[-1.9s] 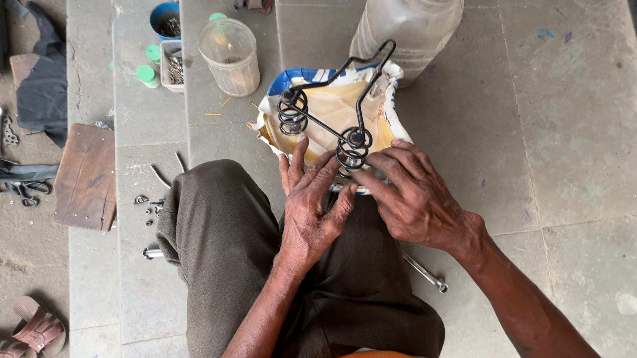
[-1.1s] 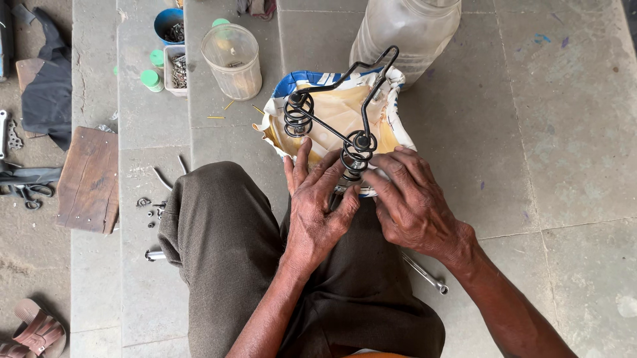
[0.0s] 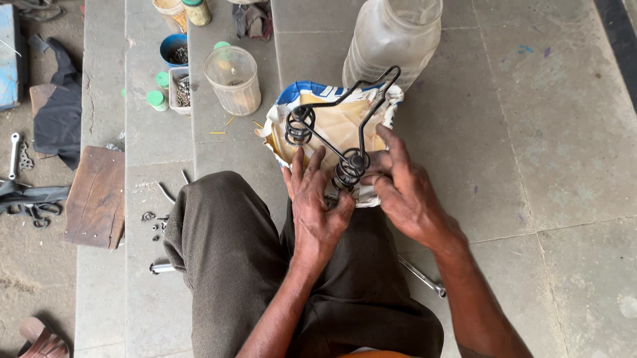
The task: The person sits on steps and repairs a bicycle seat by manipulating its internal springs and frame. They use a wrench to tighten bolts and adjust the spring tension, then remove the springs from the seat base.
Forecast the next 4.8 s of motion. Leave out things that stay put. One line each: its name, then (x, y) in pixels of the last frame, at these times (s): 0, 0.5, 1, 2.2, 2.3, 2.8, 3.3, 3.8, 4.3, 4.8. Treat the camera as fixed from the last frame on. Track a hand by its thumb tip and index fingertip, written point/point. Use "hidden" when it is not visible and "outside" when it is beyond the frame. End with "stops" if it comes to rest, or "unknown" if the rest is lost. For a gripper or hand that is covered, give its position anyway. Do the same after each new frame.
blue and white bicycle seat with springs: (331, 137) (330, 135) (330, 137) (323, 143) (323, 143) (329, 143) (331, 143) (335, 144) (350, 147) (339, 138)
small steel nut: hidden hidden hidden hidden hidden hidden hidden hidden (399, 113) (459, 202)
left hand: (346, 194)/(338, 172) (348, 191)/(342, 182) (352, 195)/(345, 182) (341, 201)/(335, 180) (338, 206)/(334, 186) (350, 203)/(345, 178) (355, 202)/(347, 175) (273, 120)/(255, 102) (293, 144)/(283, 128) (285, 146)/(278, 129)
right hand: (383, 175)/(387, 123) (374, 176)/(362, 136) (373, 181)/(358, 146) (388, 122)/(382, 103) (389, 102)/(382, 91) (364, 130)/(361, 115) (359, 133)/(361, 122) (362, 130)/(353, 123) (409, 117)/(406, 109) (450, 200)/(449, 195)

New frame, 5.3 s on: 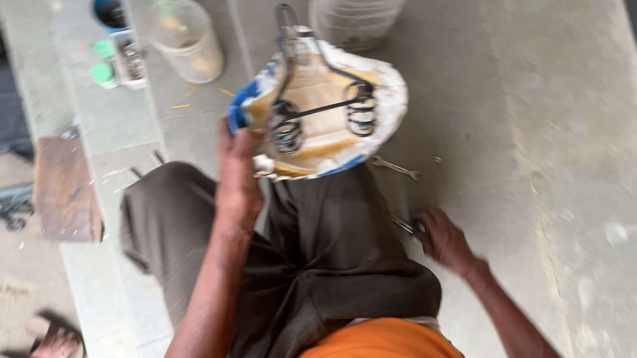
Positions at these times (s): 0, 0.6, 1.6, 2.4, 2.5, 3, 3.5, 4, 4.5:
blue and white bicycle seat with springs: (318, 111) (346, 91) (401, 46) (385, 39) (382, 36) (384, 50) (375, 58) (376, 69) (364, 62)
short open-ended steel wrench: (396, 168) (404, 177) (424, 140) (379, 211) (384, 201) (371, 174) (286, 209) (366, 125) (253, 164)
left hand: (253, 132)/(249, 115) (277, 128)/(284, 120) (309, 91)/(304, 42) (298, 93)/(284, 36) (294, 91)/(289, 39) (286, 84)/(294, 49) (297, 92)/(294, 52) (298, 84)/(303, 55) (281, 72)/(296, 79)
right hand: (417, 228)/(418, 217) (415, 204)/(409, 181) (450, 169)/(446, 145) (403, 174)/(390, 147) (410, 167)/(395, 144) (407, 141)/(397, 117) (375, 162)/(370, 126) (435, 112)/(403, 90) (394, 128)/(389, 109)

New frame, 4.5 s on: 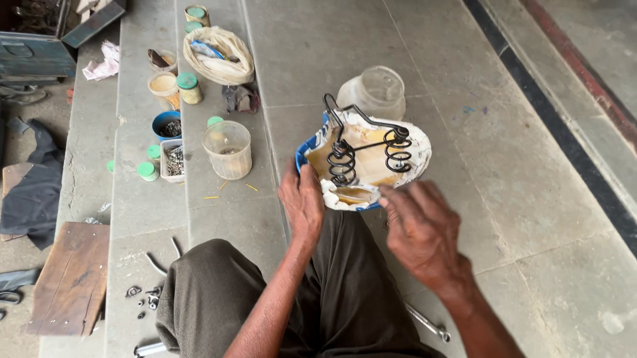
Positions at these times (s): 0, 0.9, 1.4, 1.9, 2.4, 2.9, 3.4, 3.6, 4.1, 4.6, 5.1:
blue and white bicycle seat with springs: (362, 159) (350, 148) (351, 148) (349, 148) (355, 159) (351, 151) (357, 164) (358, 160) (360, 159) (368, 172) (368, 173)
short open-ended steel wrench: (368, 193) (366, 190) (378, 183) (357, 199) (418, 171) (370, 195) (379, 195) (412, 169) (357, 200) (364, 188) (359, 203)
left hand: (305, 164)/(312, 169) (306, 173)/(299, 144) (301, 174)/(296, 147) (306, 175)/(296, 145) (305, 174)/(302, 148) (306, 175)/(297, 146) (315, 177)/(305, 149) (310, 173)/(309, 154) (295, 165)/(305, 167) (298, 161)/(315, 167) (303, 164)/(314, 164)
right hand: (390, 201)/(387, 188) (393, 203)/(377, 185) (407, 197)/(401, 184) (362, 229)/(362, 208) (433, 182)/(432, 171) (384, 210)/(383, 197) (395, 199)/(383, 189) (431, 181)/(422, 170) (387, 220)/(378, 208) (403, 204)/(393, 195) (389, 222)/(368, 216)

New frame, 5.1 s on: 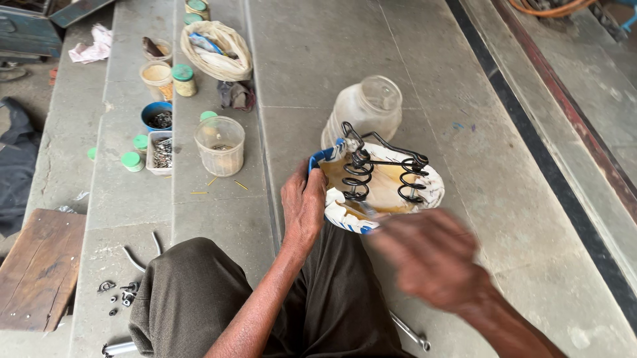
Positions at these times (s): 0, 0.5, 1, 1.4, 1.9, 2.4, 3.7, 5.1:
blue and white bicycle seat with springs: (376, 183) (378, 183) (369, 176) (362, 163) (359, 163) (359, 166) (344, 200) (353, 202)
short open-ended steel wrench: (370, 212) (383, 202) (372, 211) (377, 202) (368, 218) (379, 202) (375, 226) (427, 304)
left hand: (313, 170)/(322, 170) (308, 166)/(323, 167) (311, 172)/(319, 168) (304, 175)/(303, 151) (301, 179)/(300, 148) (297, 180)/(301, 155) (297, 210)/(292, 189) (311, 217)/(317, 208)
right hand: (399, 232)/(380, 226) (441, 220)/(420, 212) (407, 249)/(384, 226) (417, 227)/(401, 214) (391, 241)/(381, 228) (414, 222)/(405, 208) (381, 241)/(372, 230) (358, 237)/(372, 200)

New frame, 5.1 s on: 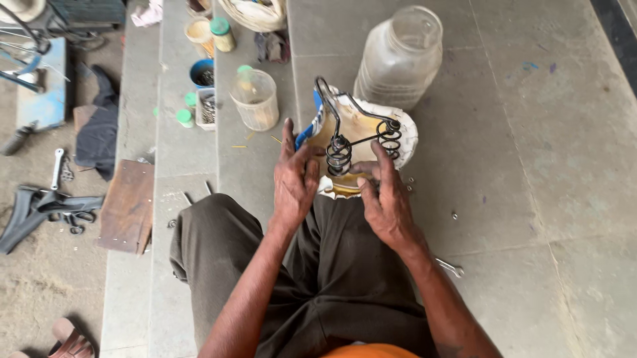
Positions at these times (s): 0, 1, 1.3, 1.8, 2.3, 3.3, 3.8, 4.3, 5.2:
blue and white bicycle seat with springs: (356, 142) (364, 141) (370, 145) (455, 173) (446, 175) (448, 172) (449, 171) (450, 171) (451, 165)
left hand: (313, 158)/(320, 149) (333, 179)/(333, 166) (333, 178)/(338, 166) (419, 175)/(426, 167) (408, 195)/(413, 176) (413, 195)/(419, 176) (415, 192)/(416, 178) (415, 191)/(418, 173) (412, 185)/(413, 177)
right hand: (360, 179)/(375, 139) (354, 192)/(375, 136) (358, 190)/(382, 140) (441, 185)/(471, 156) (432, 189)/(457, 165) (428, 196)/(463, 177) (428, 192)/(458, 169) (427, 188)/(463, 172) (432, 185)/(466, 169)

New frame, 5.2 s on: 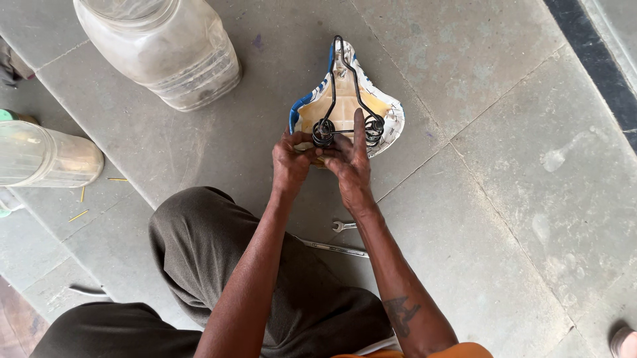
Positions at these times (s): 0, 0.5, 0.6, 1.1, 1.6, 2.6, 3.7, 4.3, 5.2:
left hand: (320, 150)/(317, 139) (326, 148)/(323, 130) (327, 147)/(325, 129) (330, 145)/(325, 129) (327, 142)/(320, 126) stops
right hand: (329, 158)/(360, 113) (333, 147)/(366, 106) (333, 146)/(366, 105) (336, 145)/(371, 107) (334, 147)/(368, 106) (332, 145)/(362, 105) (329, 142)/(355, 96) (330, 145)/(360, 102) (335, 147)/(364, 106)

